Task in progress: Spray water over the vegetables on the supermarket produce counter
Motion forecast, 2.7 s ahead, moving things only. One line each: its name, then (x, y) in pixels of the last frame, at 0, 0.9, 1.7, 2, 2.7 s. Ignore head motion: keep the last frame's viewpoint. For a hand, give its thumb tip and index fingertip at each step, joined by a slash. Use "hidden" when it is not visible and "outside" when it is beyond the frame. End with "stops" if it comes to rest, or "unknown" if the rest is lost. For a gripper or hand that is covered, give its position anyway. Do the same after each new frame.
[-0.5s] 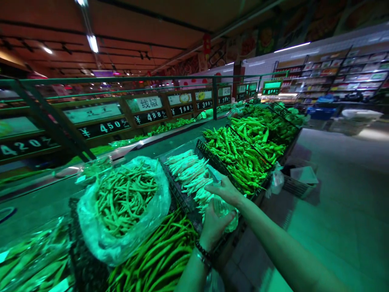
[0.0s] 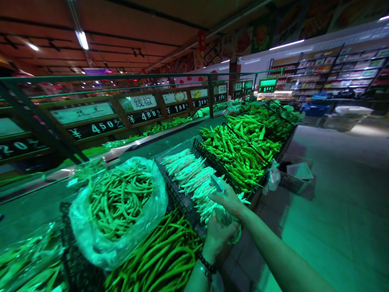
clear spray bottle with blue nozzle: (226, 213) (227, 197) (268, 173) (279, 167) (269, 152)
left hand: (239, 223)/(228, 211) (239, 205)/(229, 192) (276, 181)/(262, 171) (287, 174)/(268, 165) (274, 157)/(261, 152)
right hand: (210, 195)/(209, 185) (211, 180)/(211, 171) (255, 158)/(251, 152) (270, 152)/(265, 147) (259, 140)/(256, 137)

